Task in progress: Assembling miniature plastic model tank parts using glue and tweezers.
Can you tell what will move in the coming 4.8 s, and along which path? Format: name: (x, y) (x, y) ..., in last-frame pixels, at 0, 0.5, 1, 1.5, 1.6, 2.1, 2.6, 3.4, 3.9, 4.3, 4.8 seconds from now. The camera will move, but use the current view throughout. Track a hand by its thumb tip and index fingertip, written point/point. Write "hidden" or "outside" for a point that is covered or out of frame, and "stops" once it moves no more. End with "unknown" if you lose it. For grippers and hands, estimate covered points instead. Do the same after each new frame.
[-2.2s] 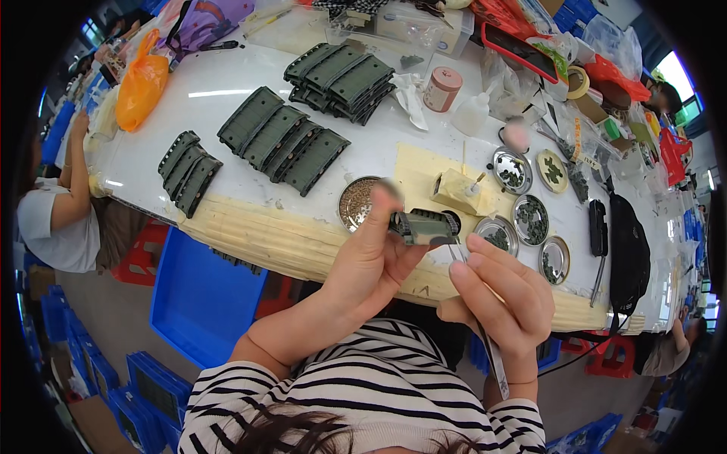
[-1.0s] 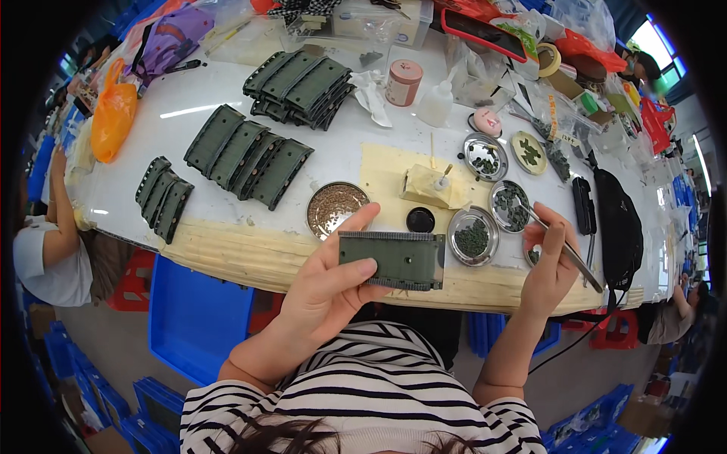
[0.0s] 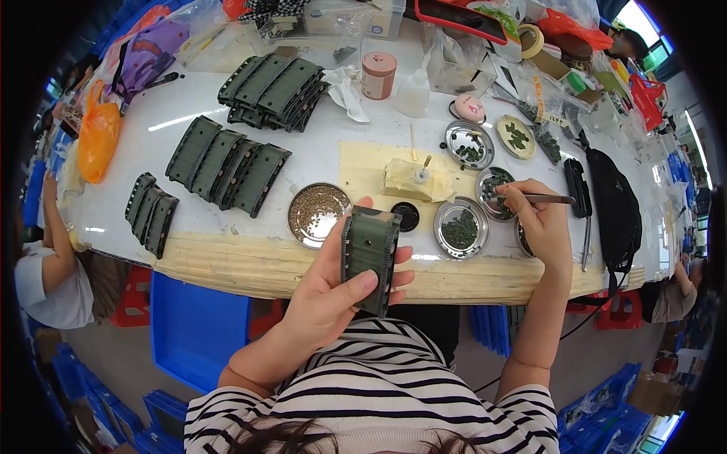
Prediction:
green model tank hull: (369, 259) (391, 279) (380, 257) (377, 247) (371, 254) (377, 264) (378, 265) (378, 277) (377, 279) (381, 272) (376, 271)
metal tweezers: (534, 197) (460, 306) (460, 319) (449, 334) (458, 331) (457, 310) (460, 308) (472, 305) (470, 306) (560, 227) (555, 228)
left hand: (371, 275)/(375, 218) (370, 252)/(400, 274) (376, 253)/(384, 281) (376, 258)/(390, 253) (375, 254)/(382, 221) (386, 277)/(391, 240) (388, 280)/(395, 243) (385, 284)/(400, 256) (383, 282)/(399, 256) (384, 274)/(394, 246) (379, 270)/(381, 229)
right hand: (510, 193)/(504, 190) (410, 324)/(400, 282) (408, 331)/(407, 289) (404, 328)/(404, 302) (410, 325)/(413, 295) (412, 299)/(417, 266) (413, 304)/(420, 264) (420, 306)/(424, 267) (423, 302)/(430, 268) (541, 217)/(539, 225) (537, 218)/(538, 221)

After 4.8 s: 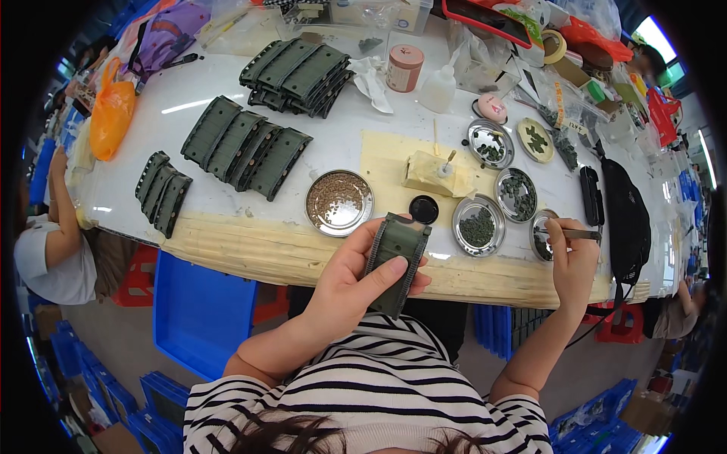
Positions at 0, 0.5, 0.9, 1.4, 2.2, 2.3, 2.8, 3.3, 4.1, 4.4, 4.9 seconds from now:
green model tank hull: (394, 262) (389, 260) (405, 280) (404, 271) (405, 257) (410, 257) (408, 263) (407, 262) (417, 235) stops
metal tweezers: (570, 234) (584, 234) (468, 316) (482, 309) (470, 313) (463, 311) (457, 306) (454, 309) (444, 330) (435, 334) (430, 339)
left hand: (399, 261)/(402, 220) (396, 261)/(398, 222) (388, 241)/(414, 267) (393, 245)/(400, 284) (409, 261)/(380, 188) (411, 270)/(393, 196) (414, 279)/(417, 215) (413, 278)/(413, 213) (439, 294)/(387, 196) (440, 281)/(387, 200) (445, 293)/(395, 207)
right hand: (553, 222)/(554, 226) (567, 218)/(556, 221) (411, 319)/(422, 276) (427, 331)/(426, 284) (418, 320)/(428, 271) (415, 311)/(422, 270) (411, 303)/(415, 271) (413, 302)/(415, 274) (422, 310)/(412, 272) (419, 297)/(409, 262) (419, 308)/(408, 269)

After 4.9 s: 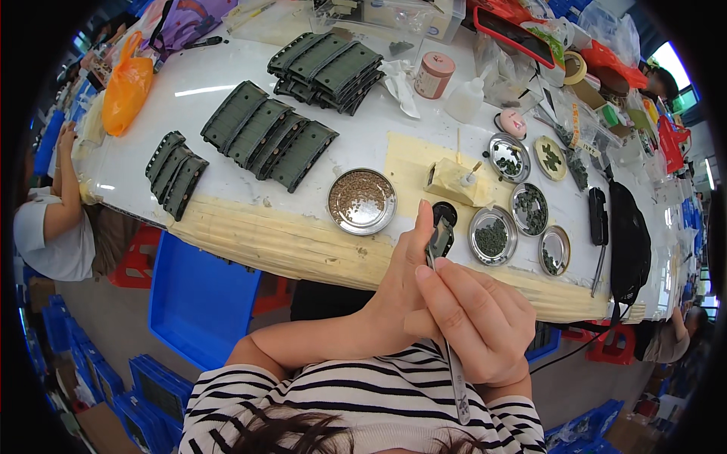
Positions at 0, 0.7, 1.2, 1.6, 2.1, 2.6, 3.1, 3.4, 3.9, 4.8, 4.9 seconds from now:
green model tank hull: (438, 241) (430, 256) (415, 245) (415, 253) (419, 254) (420, 257) (418, 257) (423, 247) (418, 242) (419, 239) (427, 236)
metal tweezers: (449, 340) (540, 327) (549, 251) (506, 203) (533, 229) (516, 223) (526, 221) (531, 214) (531, 230) (531, 228) (539, 223)
thin glue applicator with wooden handle: (475, 169) (475, 169) (475, 169) (484, 167) (490, 199) (474, 205) (479, 200) (497, 173) (485, 212) (491, 200) (515, 190)
left hand: (457, 298)/(417, 210) (439, 275)/(440, 217) (421, 261)/(430, 234) (404, 215)/(434, 235) (409, 208)/(439, 231) (411, 209)/(444, 234) (408, 211)/(443, 234) (402, 204)/(451, 212) (431, 261)/(438, 220) (427, 256)/(437, 220) (423, 252)/(438, 222)
right hand: (438, 310)/(433, 271) (496, 334)/(509, 271) (527, 216)/(526, 213) (482, 177)/(490, 161) (502, 198)/(501, 192) (485, 199)/(479, 199) (502, 190)/(491, 190) (505, 173)/(510, 175) (496, 199)/(498, 197) (509, 192)/(498, 191) (517, 185)/(509, 186)

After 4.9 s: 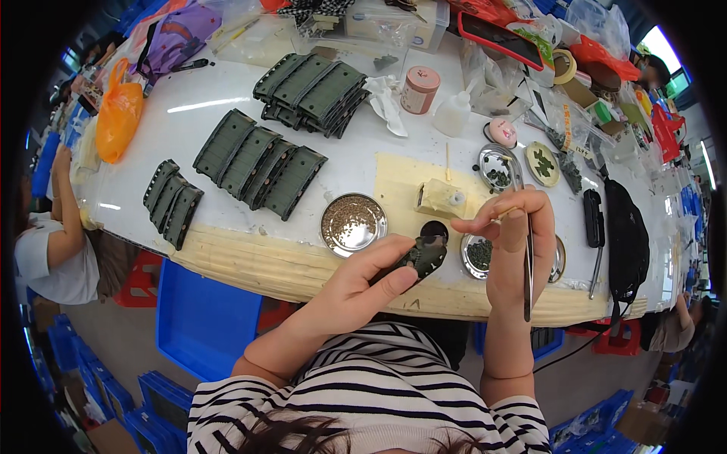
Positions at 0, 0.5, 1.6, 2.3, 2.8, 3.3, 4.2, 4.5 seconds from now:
green model tank hull: (416, 261) (422, 276) (198, 242) (201, 225) (203, 233) stops
green model tank hull: (249, 160) (249, 160) (249, 160) (249, 160) (246, 160) (359, 272) (384, 265) (394, 274)
metal tweezers: (526, 244) (490, 224) (521, 264) (511, 276) (512, 281) (492, 285) (531, 275) (526, 265)
thin glue applicator with wooden handle: (500, 216) (467, 191) stops
left hand: (414, 276)/(428, 243) (402, 274)/(428, 253) (222, 249)/(200, 226) (208, 231)/(189, 213) (247, 182)/(232, 181) (335, 300)/(305, 268) (349, 245)/(395, 224) (372, 264)/(406, 230)
right hand: (503, 207)/(495, 207) (468, 190)/(480, 187) (494, 228)/(495, 219) (490, 302)/(485, 237) (494, 316)/(487, 253) (425, 311)/(471, 279) (533, 270)/(520, 246) (498, 251)/(501, 242)

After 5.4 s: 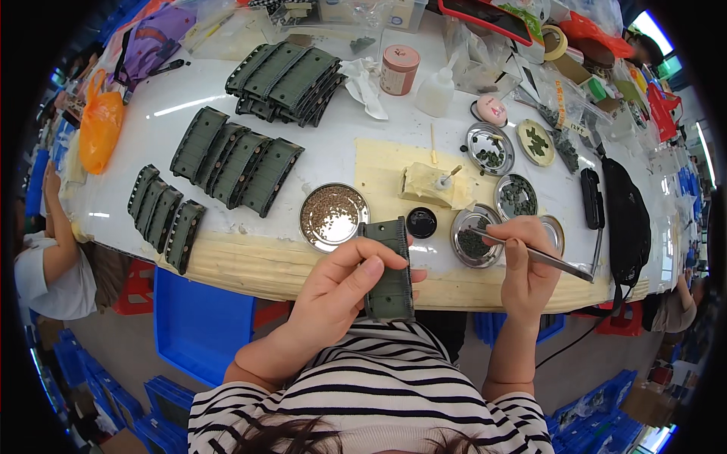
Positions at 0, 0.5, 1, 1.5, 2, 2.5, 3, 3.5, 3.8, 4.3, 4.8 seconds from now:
green model tank hull: (386, 271) (410, 277) (409, 276) (407, 274) (402, 268) (352, 257) (338, 247) (342, 245) (355, 251) stops
metal tweezers: (534, 253) (487, 293) (494, 277) (492, 278) (500, 269) (486, 241) (478, 238) (511, 253) (493, 275) (490, 273) (485, 278)
left hand: (375, 259)/(398, 258) (395, 246)/(413, 270) (396, 249)/(413, 279) (396, 251)/(414, 276) (393, 253)/(404, 226) (355, 260)/(353, 211) (331, 240)/(340, 205) (334, 237)/(342, 210) (346, 244)/(356, 216) unknown
right hand: (490, 240)/(489, 233) (431, 285)/(432, 267) (443, 277)/(437, 267) (453, 274)/(434, 266) (468, 257)/(447, 255) (445, 226)/(442, 224) (446, 223)/(441, 223) (466, 238)/(454, 235) (447, 270)/(429, 261) (441, 267)/(425, 261) (434, 270)/(421, 263)

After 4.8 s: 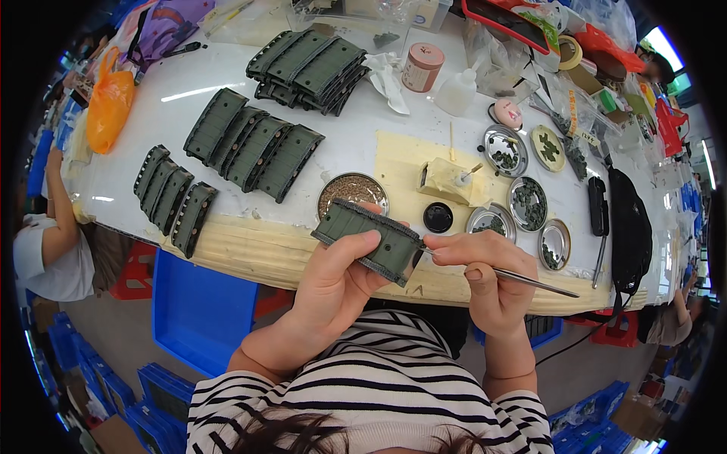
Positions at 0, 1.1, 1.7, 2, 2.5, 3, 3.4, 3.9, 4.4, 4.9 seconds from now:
green model tank hull: (368, 242) (378, 241) (385, 242) (389, 241) stops
metal tweezers: (503, 272) (489, 316) (485, 322) (495, 322) (492, 316) (492, 316) (490, 319) (490, 319) (482, 318) (484, 323)
left hand: (367, 232)/(375, 207) (369, 236)/(386, 202) (378, 235)/(397, 207) stops
right hand: (455, 263)/(443, 255) (434, 319)/(442, 279) (436, 321)/(444, 289) (465, 339)/(454, 286) (442, 316)/(448, 283) (447, 307)/(449, 284) (456, 307)/(451, 285) (453, 339)/(454, 287) (453, 324)/(451, 286) (461, 322)/(450, 285)

